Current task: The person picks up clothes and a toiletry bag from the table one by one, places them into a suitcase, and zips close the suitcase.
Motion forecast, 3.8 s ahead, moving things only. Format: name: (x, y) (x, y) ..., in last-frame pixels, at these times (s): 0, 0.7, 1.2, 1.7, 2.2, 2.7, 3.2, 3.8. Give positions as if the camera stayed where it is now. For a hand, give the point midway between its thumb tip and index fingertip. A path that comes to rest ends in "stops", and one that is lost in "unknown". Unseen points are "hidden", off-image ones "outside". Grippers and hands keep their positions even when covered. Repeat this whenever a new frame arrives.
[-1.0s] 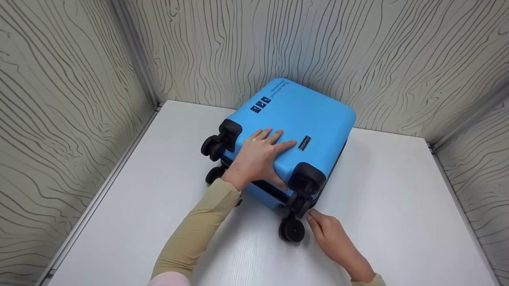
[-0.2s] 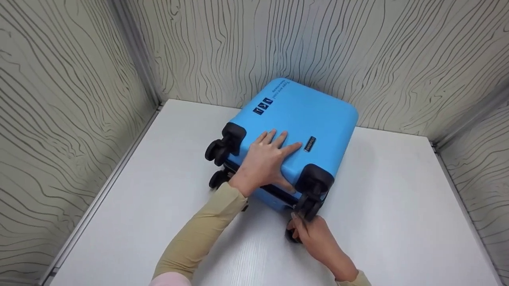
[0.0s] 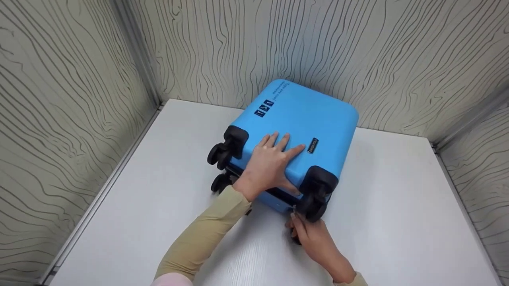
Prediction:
blue wheeled suitcase: (292, 146) (303, 154) (303, 154) (308, 157) (311, 162) (310, 163) (307, 162) hidden
left hand: (308, 176) (331, 189) (320, 184) (283, 159) (281, 149) (280, 142) (276, 144) unknown
right hand: (296, 225) (283, 221) (280, 221) (290, 231) (301, 244) (295, 233) (302, 231) unknown

